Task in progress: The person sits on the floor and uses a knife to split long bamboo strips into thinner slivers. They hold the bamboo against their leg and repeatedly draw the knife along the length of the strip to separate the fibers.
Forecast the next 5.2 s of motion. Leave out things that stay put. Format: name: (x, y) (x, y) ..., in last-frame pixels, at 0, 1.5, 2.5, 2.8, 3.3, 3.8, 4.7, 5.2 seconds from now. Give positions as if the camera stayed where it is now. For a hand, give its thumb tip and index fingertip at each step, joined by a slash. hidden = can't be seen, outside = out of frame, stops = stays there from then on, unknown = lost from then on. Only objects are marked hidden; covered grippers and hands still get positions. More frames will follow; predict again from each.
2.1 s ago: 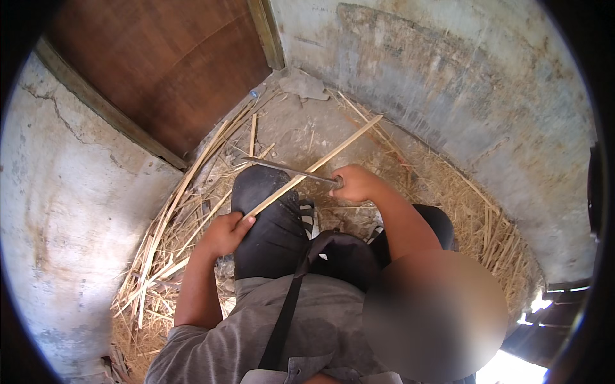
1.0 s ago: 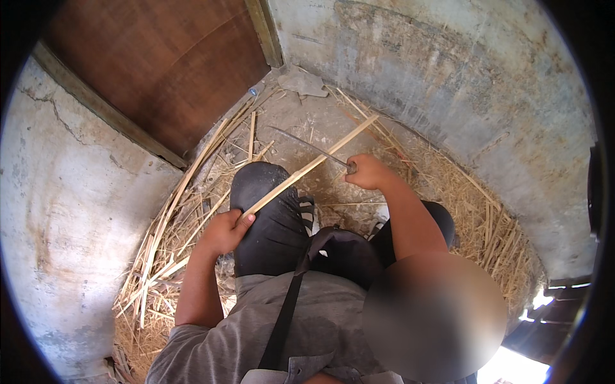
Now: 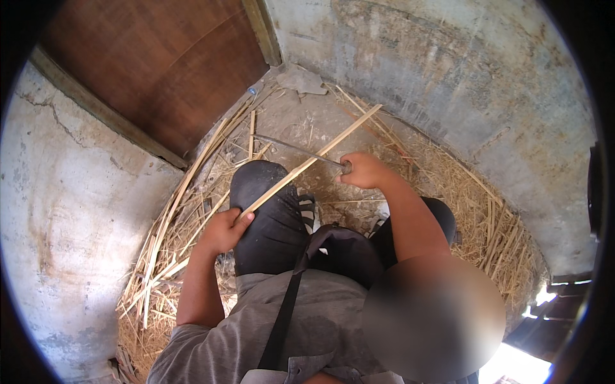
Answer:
long metal knife: (306, 152) (298, 163) (305, 158) (325, 140) (347, 131) (302, 161) (344, 129) (300, 162)
right hand: (340, 180)/(341, 165) (333, 189)/(334, 173) (340, 181)/(342, 165) (349, 172)/(353, 158) (358, 163)/(364, 149) (337, 185)/(338, 169) (359, 163)/(366, 149) (336, 184)/(338, 168)

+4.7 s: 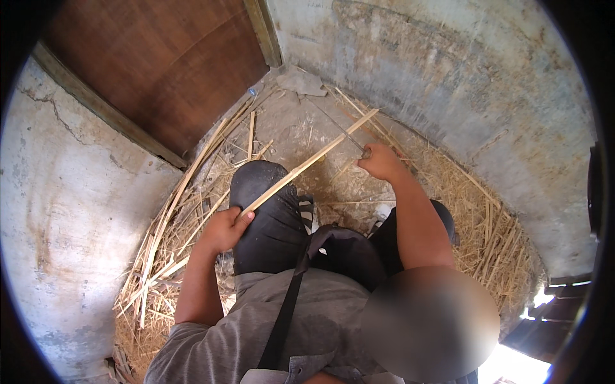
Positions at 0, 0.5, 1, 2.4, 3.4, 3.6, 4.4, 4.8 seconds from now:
long metal knife: (343, 131) (299, 162) (306, 160) (311, 146) (339, 141) (289, 175) (335, 140) (289, 180)
right hand: (357, 163)/(364, 150) (335, 184)/(337, 168) (336, 186)/(337, 170) (344, 178)/(345, 162) (355, 168)/(361, 155) (333, 192)/(333, 176) (349, 170)/(357, 159) (330, 198)/(334, 180)

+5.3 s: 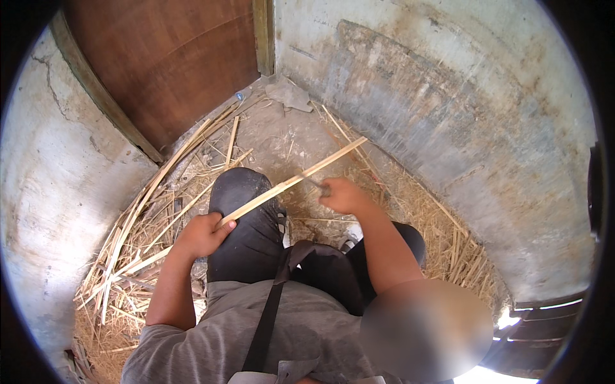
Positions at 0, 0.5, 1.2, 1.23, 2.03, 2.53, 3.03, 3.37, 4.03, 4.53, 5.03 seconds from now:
long metal knife: (303, 176) (328, 160) (309, 169) (295, 176) (278, 182) (294, 174) (323, 152) (281, 178) (302, 163) (289, 171) (290, 171)
right hand: (317, 202)/(323, 186) (335, 188)/(344, 175) (322, 196)/(328, 183) (318, 201)/(322, 187) (312, 207)/(315, 192) (317, 201)/(321, 187) (333, 187)/(341, 177) (312, 206)/(315, 191) (324, 196)/(329, 183) (319, 200)/(322, 188) (320, 200)/(324, 186)

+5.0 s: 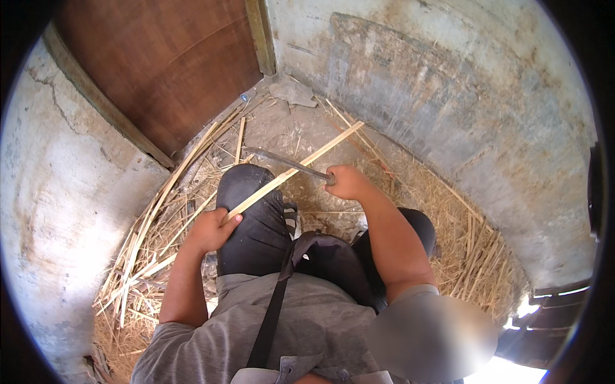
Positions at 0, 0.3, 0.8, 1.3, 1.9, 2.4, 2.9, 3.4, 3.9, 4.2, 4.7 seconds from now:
long metal knife: (293, 164) (293, 168) (287, 176) (287, 175) (278, 181) (311, 159) (320, 146) (288, 170) (286, 170) (300, 161) (285, 170)
right hand: (325, 190)/(329, 176) (325, 198)/(331, 180) (322, 194)/(329, 182) (317, 196)/(322, 180) (315, 201)/(321, 185) (326, 188)/(332, 174) (332, 179)/(341, 168) (318, 193)/(323, 179) (315, 195)/(321, 182) (323, 189)/(329, 176) (317, 194)/(322, 180)

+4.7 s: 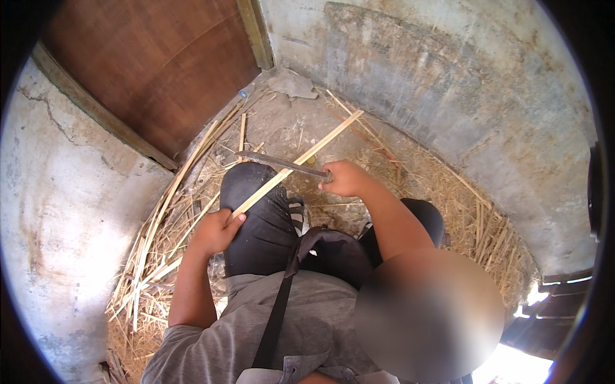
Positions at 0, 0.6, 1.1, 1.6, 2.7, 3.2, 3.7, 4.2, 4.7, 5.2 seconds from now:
long metal knife: (288, 165) (310, 144) (310, 144) (297, 162) (331, 136) (333, 143) (333, 142) (314, 159) (289, 169) (310, 155)
right hand: (322, 188)/(327, 173) (333, 175)/(342, 164) (333, 176)/(340, 163) (328, 185)/(336, 172) (349, 167)/(359, 156) (339, 171)/(347, 160) (337, 173)/(349, 159) (329, 184)/(336, 170) (321, 190)/(328, 175) (328, 182)/(336, 168)

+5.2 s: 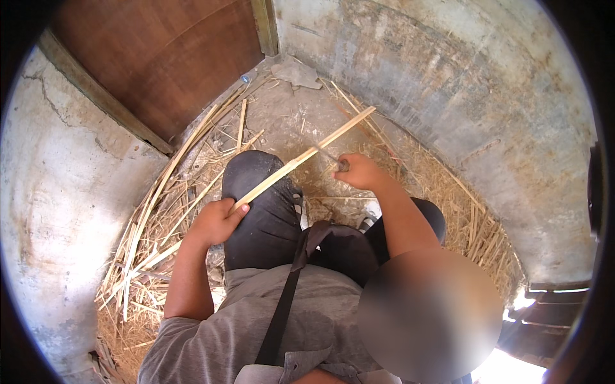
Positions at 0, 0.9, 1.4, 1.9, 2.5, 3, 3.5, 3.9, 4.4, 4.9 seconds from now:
long metal knife: (316, 147) (311, 143) (312, 143) (311, 143) (310, 142) (290, 164) (289, 162) (317, 140) (331, 133) (304, 147)
right hand: (334, 176)/(341, 162) (334, 175)/(342, 163) (335, 174)/(343, 162) (333, 175)/(341, 162) (333, 175)/(340, 163) (330, 183)/(336, 167) (326, 184)/(331, 170) (338, 174)/(345, 161) (344, 168)/(354, 156) (334, 179)/(339, 166)

